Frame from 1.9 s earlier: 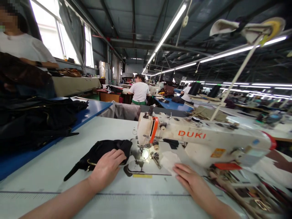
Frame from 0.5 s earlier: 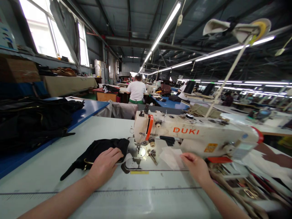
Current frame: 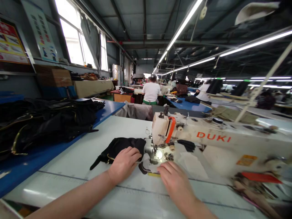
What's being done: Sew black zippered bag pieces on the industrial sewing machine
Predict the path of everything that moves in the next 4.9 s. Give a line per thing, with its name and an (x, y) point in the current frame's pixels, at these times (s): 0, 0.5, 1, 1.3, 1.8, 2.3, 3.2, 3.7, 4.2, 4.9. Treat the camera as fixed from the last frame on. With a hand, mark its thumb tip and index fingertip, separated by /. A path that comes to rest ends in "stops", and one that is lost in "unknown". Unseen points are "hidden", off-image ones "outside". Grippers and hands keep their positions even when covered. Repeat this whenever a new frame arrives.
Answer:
black zippered bag piece: (123, 150) (125, 148) (133, 148) (134, 148) (133, 148) (134, 148) (134, 144) (134, 147) (135, 144) (135, 142)
small white fabric patch: (152, 165) (151, 162) (154, 164) (154, 164) (154, 163) (153, 162) (154, 153) (154, 161) (155, 155) (156, 154)
left hand: (136, 159)/(142, 157) (139, 158)/(145, 156) (149, 166)/(152, 165) (149, 166)/(152, 165) (149, 166)/(152, 165) (147, 169)/(153, 166) (150, 156)/(153, 157) (149, 165)/(152, 165) (151, 159)/(153, 159) (151, 157)/(155, 156)
right hand: (162, 172)/(158, 175) (163, 167)/(156, 164) (160, 170)/(156, 174) (161, 171)/(156, 173) (161, 172)/(155, 174) (160, 168)/(155, 171) (160, 158)/(157, 161) (160, 164)/(156, 166) (161, 159)/(157, 161) (162, 159)/(157, 160)

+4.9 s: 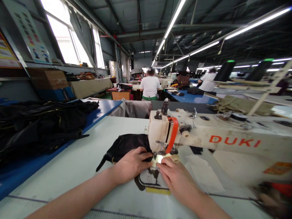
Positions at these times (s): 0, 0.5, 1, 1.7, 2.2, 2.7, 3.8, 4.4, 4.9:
black zippered bag piece: (129, 148) (129, 148) (129, 147) (124, 151) (114, 161) outside hidden outside outside
small white fabric patch: (154, 162) (155, 162) (156, 160) (151, 165) (145, 179) (117, 198) hidden hidden hidden
left hand: (149, 167)/(153, 165) (148, 166)/(154, 165) (149, 161)/(154, 161) (140, 165)/(149, 166) (96, 179)/(106, 174) outside/(44, 215) unknown
right hand: (162, 170)/(156, 170) (162, 170)/(156, 169) (164, 167)/(159, 169) (164, 169)/(158, 169) (157, 188)/(145, 178) (107, 217)/(115, 179) unknown

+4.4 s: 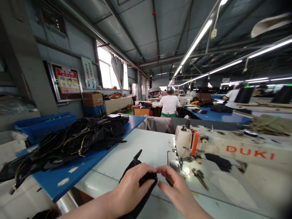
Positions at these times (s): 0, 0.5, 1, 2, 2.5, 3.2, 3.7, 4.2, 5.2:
black zippered bag piece: (139, 186) (136, 186) (133, 190) (139, 185) (147, 189) (150, 187) (151, 187) (150, 188) (154, 177)
left hand: (150, 181)/(156, 174) (146, 183)/(149, 179) (154, 181)/(150, 179) (155, 170)/(155, 172) (166, 176)/(162, 177) (165, 174)/(168, 171) (168, 174)/(165, 178) (167, 174)/(165, 173) (170, 169)/(168, 171)
right hand: (160, 183)/(156, 173) (159, 184)/(153, 177) (162, 182)/(160, 177) (162, 173)/(159, 172) (166, 173)/(163, 175) (170, 172)/(168, 177) (169, 173)/(168, 176) (170, 171)/(166, 177) (225, 157)/(217, 150)

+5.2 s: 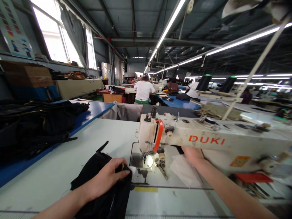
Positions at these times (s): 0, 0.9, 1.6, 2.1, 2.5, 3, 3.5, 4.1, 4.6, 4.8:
black zippered bag piece: (105, 189) (104, 195) (103, 197) (106, 197) (114, 194) (116, 197) (116, 199) (116, 195) (118, 187) (120, 183)
small black fabric tab: hidden hidden (135, 180) (141, 174) (143, 175) (144, 172) (144, 173) (142, 174) (144, 171) (144, 168)
left hand: (129, 171)/(127, 171) (129, 172)/(127, 172) (128, 172)/(125, 172) (131, 171)/(129, 171) (136, 173)/(136, 174) (136, 170)/(135, 172) (136, 171)/(137, 169) (130, 192)/(145, 180) (129, 192)/(145, 174) (132, 183)/(146, 170)

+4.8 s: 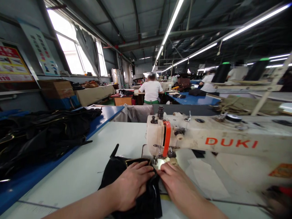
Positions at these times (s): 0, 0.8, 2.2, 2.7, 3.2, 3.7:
black zippered bag piece: (130, 187) (133, 182) (133, 183) (133, 179) (133, 175) (124, 188)
left hand: (143, 189)/(157, 175) (145, 178)/(158, 170) (150, 174)/(155, 175) (150, 170)/(155, 171) (150, 167)/(154, 168) (143, 174)/(150, 173)

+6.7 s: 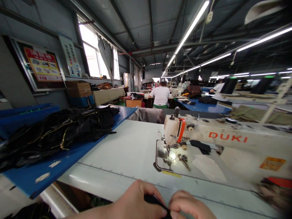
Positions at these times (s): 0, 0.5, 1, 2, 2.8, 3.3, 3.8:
black zippered bag piece: (156, 207) (155, 204) (104, 182) (142, 169) (147, 163) (151, 158) (152, 155)
left hand: (163, 215)/(164, 212) (157, 208)/(154, 198) (133, 157)/(133, 160) (163, 161)/(164, 158) (164, 154)/(166, 153) (169, 151)/(171, 147) (162, 149)/(164, 144)

